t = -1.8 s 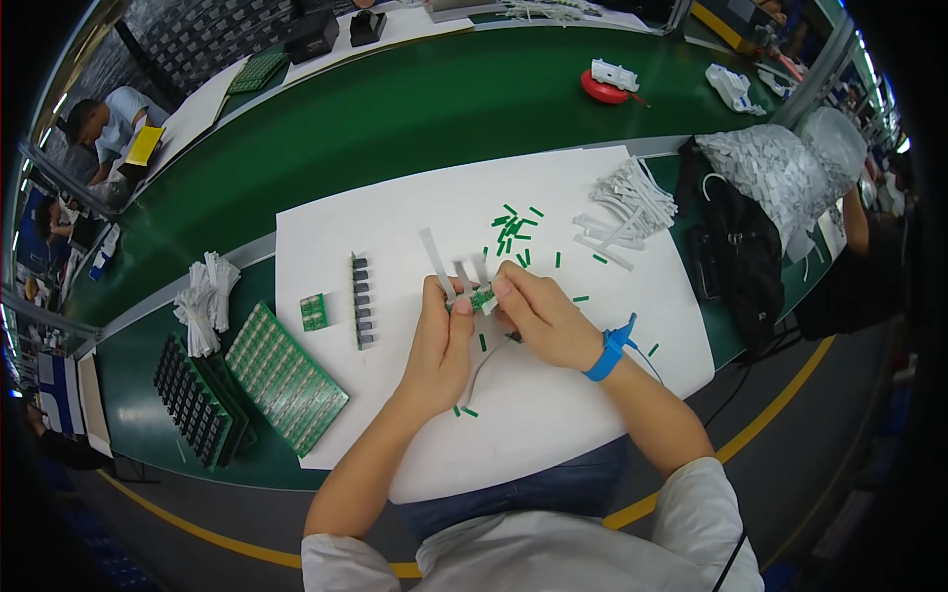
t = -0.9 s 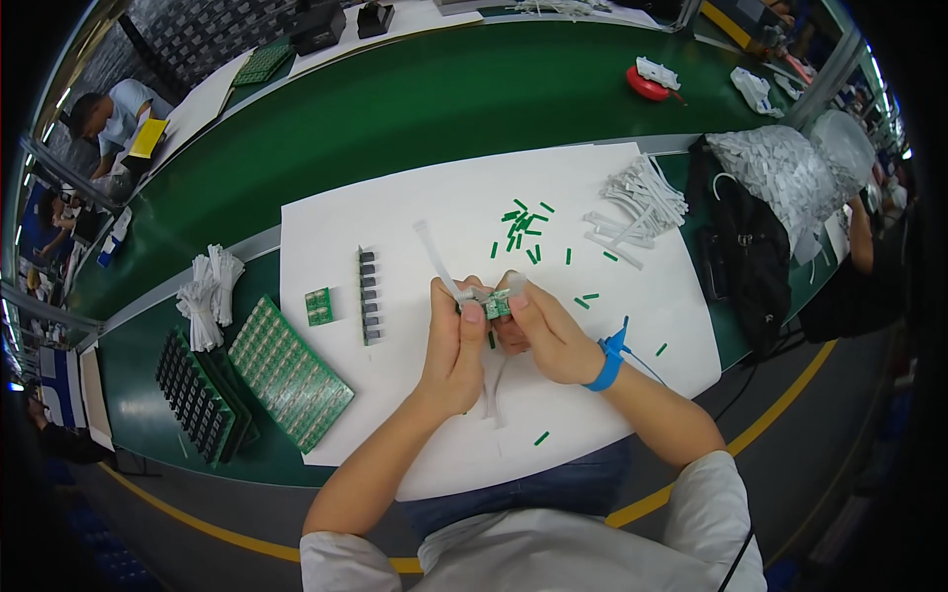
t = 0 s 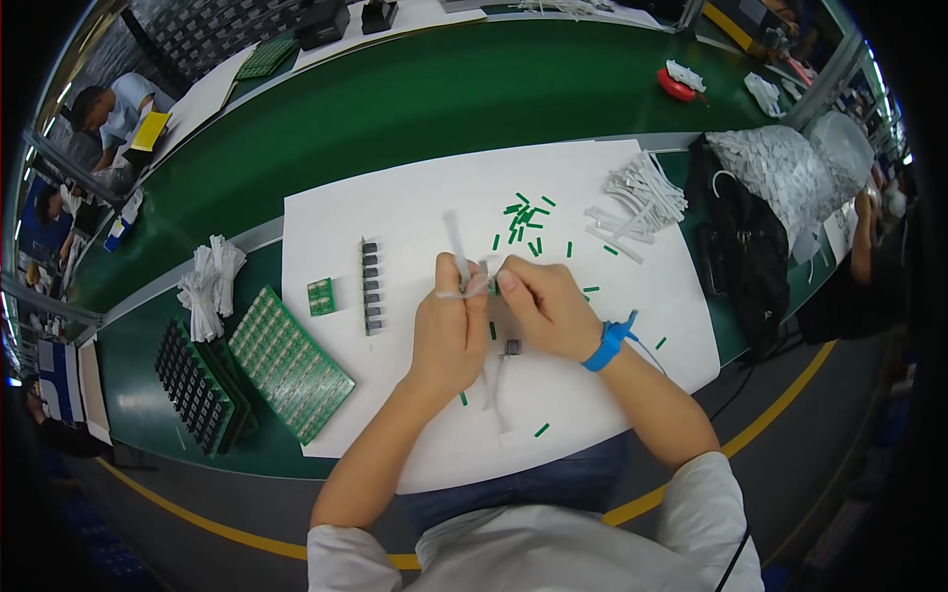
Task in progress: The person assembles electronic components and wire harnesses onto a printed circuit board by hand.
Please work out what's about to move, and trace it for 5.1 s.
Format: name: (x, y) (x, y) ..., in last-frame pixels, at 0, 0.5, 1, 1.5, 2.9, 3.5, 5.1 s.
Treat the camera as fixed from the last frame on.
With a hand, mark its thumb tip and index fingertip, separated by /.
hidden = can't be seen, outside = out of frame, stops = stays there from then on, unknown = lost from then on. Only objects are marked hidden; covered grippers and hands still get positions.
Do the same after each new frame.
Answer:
small green circuit board with white ribbon cable: (474, 287) (484, 285) (486, 295) (491, 295) (651, 291) (648, 296) (519, 319)
small green circuit board with white ribbon cable: (493, 284) (498, 279) (497, 289) (502, 292) hidden hidden (537, 319)
left hand: (478, 282)/(471, 277) (497, 291)/(483, 279) (476, 278)/(479, 290) (484, 283)/(482, 297) (507, 310)/(499, 312) (509, 312)/(503, 313) (533, 344)/(534, 305)
right hand: (501, 283)/(513, 296) (505, 282)/(514, 290) (506, 278)/(508, 292) (511, 279)/(502, 307) (658, 299)/(661, 286) (665, 308)/(660, 294) (539, 328)/(533, 320)

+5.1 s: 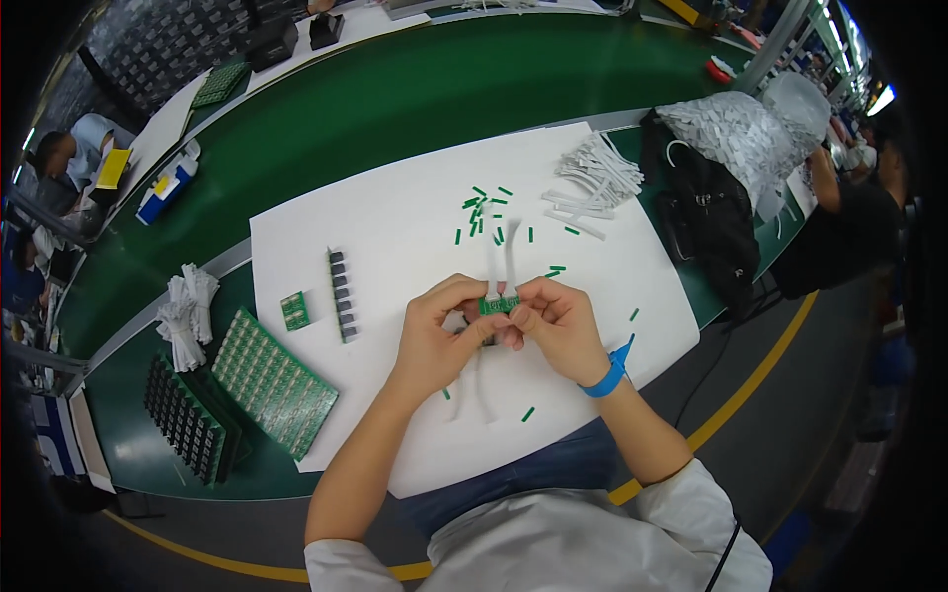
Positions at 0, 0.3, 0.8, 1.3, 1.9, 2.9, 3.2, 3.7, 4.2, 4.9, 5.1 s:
small green circuit board with white ribbon cable: (490, 306) (487, 296) (485, 293) (422, 256) (445, 275) (397, 261) (430, 325) (447, 350) (514, 325) (774, 249) (780, 230)
small green circuit board with white ribbon cable: (508, 303) (504, 292) (499, 285) (434, 248) (460, 267) (472, 244) (533, 330) (499, 340) (522, 320) (774, 249) (780, 230)
small connector board with white ribbon cable: (489, 333) (489, 333) (489, 333) (489, 333) (489, 333) (489, 333) (489, 333) (476, 344) (524, 322) (776, 249) (780, 230)
left hand: (507, 329)/(503, 290) (490, 310)/(491, 284) (482, 304)/(482, 289) (424, 267)/(423, 253) (450, 289)/(450, 272) (411, 265)/(415, 256) (433, 329)/(436, 310) (465, 355)/(446, 329) (526, 347)/(504, 328) (485, 441)/(470, 390) (458, 429)/(393, 379)
right hand: (511, 312)/(504, 305) (505, 307)/(498, 289) (504, 293)/(495, 283) (438, 254)/(446, 255) (463, 270)/(466, 270) (477, 256)/(475, 241) (537, 349)/(527, 328) (494, 353)/(485, 323) (541, 318)/(500, 297) (785, 229)/(775, 227) (790, 214)/(785, 216)

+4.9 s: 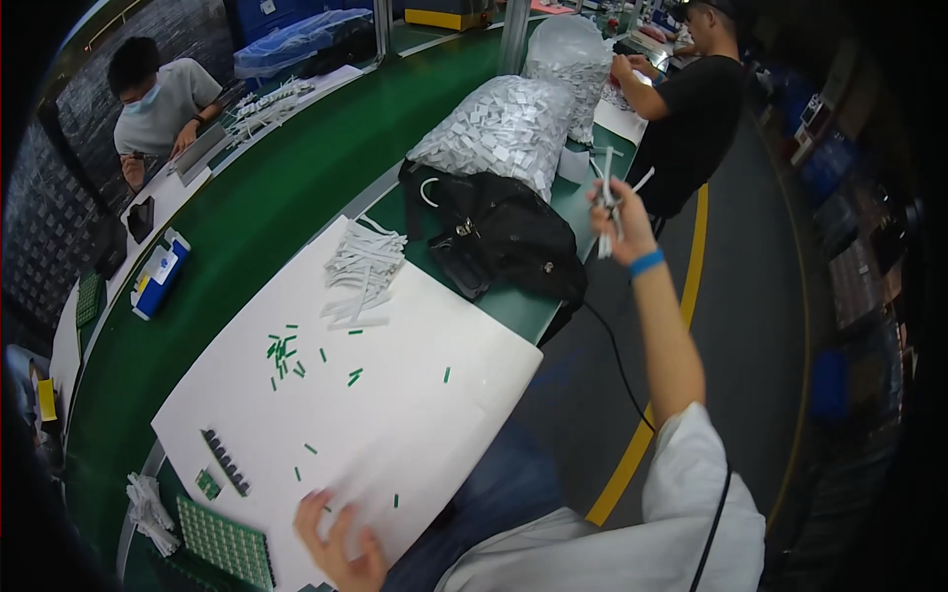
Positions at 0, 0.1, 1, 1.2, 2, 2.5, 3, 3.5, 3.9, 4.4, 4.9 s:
small green circuit board with white ribbon cable: (609, 204) (620, 173) hidden hidden hidden hidden hidden hidden hidden hidden hidden
small green circuit board with white ribbon cable: (609, 204) (620, 173) hidden hidden hidden hidden hidden hidden hidden hidden hidden
small connector board with white ribbon cable: (609, 204) (620, 173) hidden hidden hidden hidden hidden hidden hidden hidden hidden
long green circuit board strip with black connectors: (227, 462) (227, 462) (227, 462) (227, 462) (227, 462) (227, 462) (227, 462) (222, 423) (248, 401) (256, 405) (386, 330)
left hand: (382, 531)/(339, 500) (361, 528)/(290, 509) (380, 498)/(300, 464) (354, 492)/(290, 453) (341, 499)/(323, 484) (355, 506)/(342, 513) (341, 508)/(328, 512) (252, 454)/(221, 429) (284, 446)/(263, 415) (269, 444)/(229, 422) (300, 451)/(274, 428)
right hand: (611, 178)/(598, 184) (623, 151)/(619, 157) (482, 320)/(465, 298) (419, 494)/(393, 474) (283, 369)/(258, 324) (415, 405)/(364, 356) (258, 313)/(241, 280) (270, 418)/(254, 399) (273, 410)/(264, 368) (265, 407)/(266, 393) (403, 341)/(392, 329)

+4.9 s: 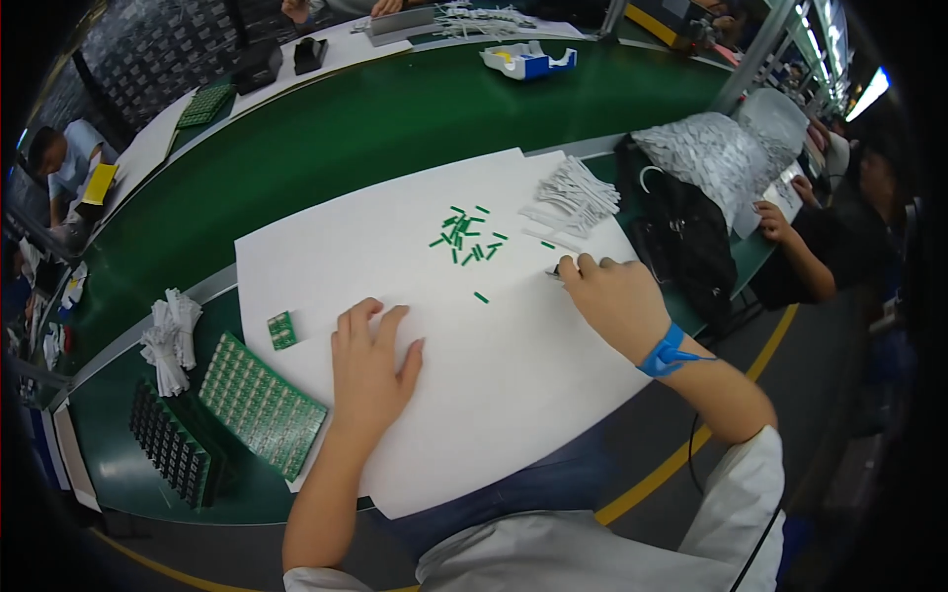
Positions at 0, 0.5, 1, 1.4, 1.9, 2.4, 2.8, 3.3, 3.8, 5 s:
long green circuit board strip with black connectors: (581, 269) (602, 273) (601, 266) (595, 269) (609, 267) (534, 319) (511, 339) (480, 353) (567, 273) (567, 281)
left hand: (415, 348)/(402, 313) (423, 347)/(409, 309) (428, 340)/(408, 292) (423, 336)/(409, 285) (427, 337)/(412, 286) (476, 382)/(477, 331) (475, 367)/(472, 349) (452, 367)/(458, 361) (466, 367)/(451, 307) (467, 364)/(444, 298)
right hand: (580, 288)/(576, 272) (574, 285)/(570, 271) (573, 278)/(567, 264) (574, 285)/(570, 274) (624, 227)/(604, 211) (530, 310)/(539, 280) (498, 340)/(515, 325) (488, 368)/(483, 343) (568, 281)/(566, 270) (569, 291)/(563, 277)

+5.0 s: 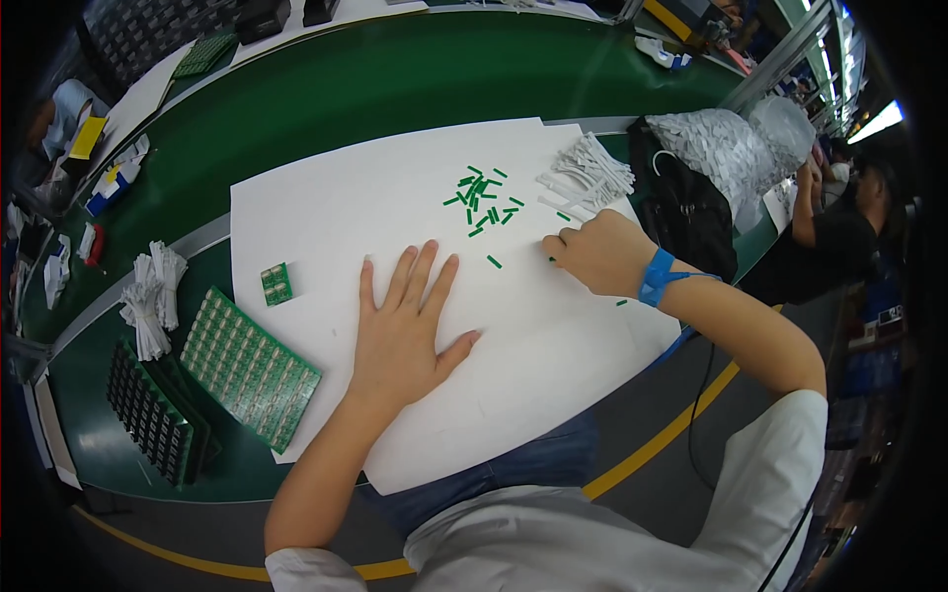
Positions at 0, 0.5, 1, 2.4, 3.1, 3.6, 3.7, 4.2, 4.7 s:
long green circuit board strip with black connectors: (575, 252) (487, 268) (477, 310) (635, 291) (429, 220) (392, 280) (398, 280) (411, 293) (407, 279)
small bunch of white ribbon cables: hidden hidden hidden hidden hidden (567, 195) (567, 195) (567, 197) (502, 198)
left hand: (470, 331)/(451, 260) (459, 308)/(452, 253) (443, 307)/(447, 277) (460, 242)/(430, 185) (400, 224)/(432, 224) (385, 271)/(388, 246) (394, 275)/(380, 234) (410, 295)/(386, 280) (400, 285)/(391, 273)
right hand: (574, 263)/(569, 248) (484, 274)/(476, 282) (451, 280)/(454, 328) (612, 306)/(626, 293) (420, 238)/(410, 206) (569, 208)/(574, 184) (571, 215)/(576, 190) (576, 214)/(584, 208) (512, 209)/(522, 199)

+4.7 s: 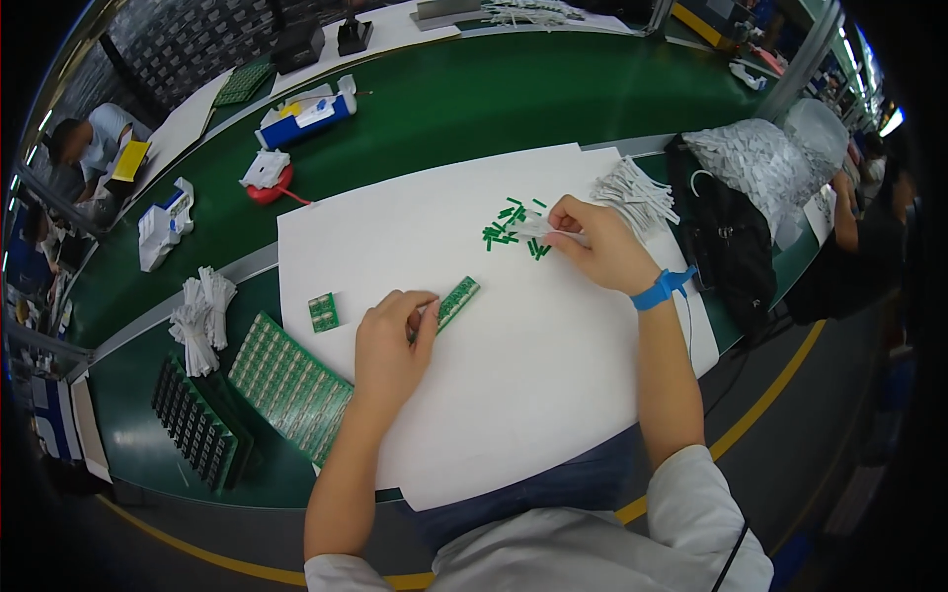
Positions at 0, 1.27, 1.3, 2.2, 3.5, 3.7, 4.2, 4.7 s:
long green circuit board strip with black connectors: (446, 309) (468, 307) stops
small bunch of white ribbon cables: (539, 229) (516, 249) (481, 265) (455, 323) (359, 300) (356, 301) (371, 300) (361, 302)
single white ribbon cable: hidden hidden hidden hidden hidden hidden (654, 198) (673, 204)
left hand: (440, 314)/(432, 302) (465, 340)/(443, 282) (469, 344)/(435, 270) (458, 319)/(477, 304) (366, 284)/(380, 263) (372, 294)/(383, 280) (389, 291)/(405, 292) (364, 287)/(391, 317)
right hand: (550, 238)/(560, 229) (528, 253)/(522, 232) (505, 273)/(499, 253) (464, 324)/(457, 313) (614, 220)/(636, 188) (624, 221)/(634, 200) (641, 190)/(652, 188) (656, 197)/(673, 218)

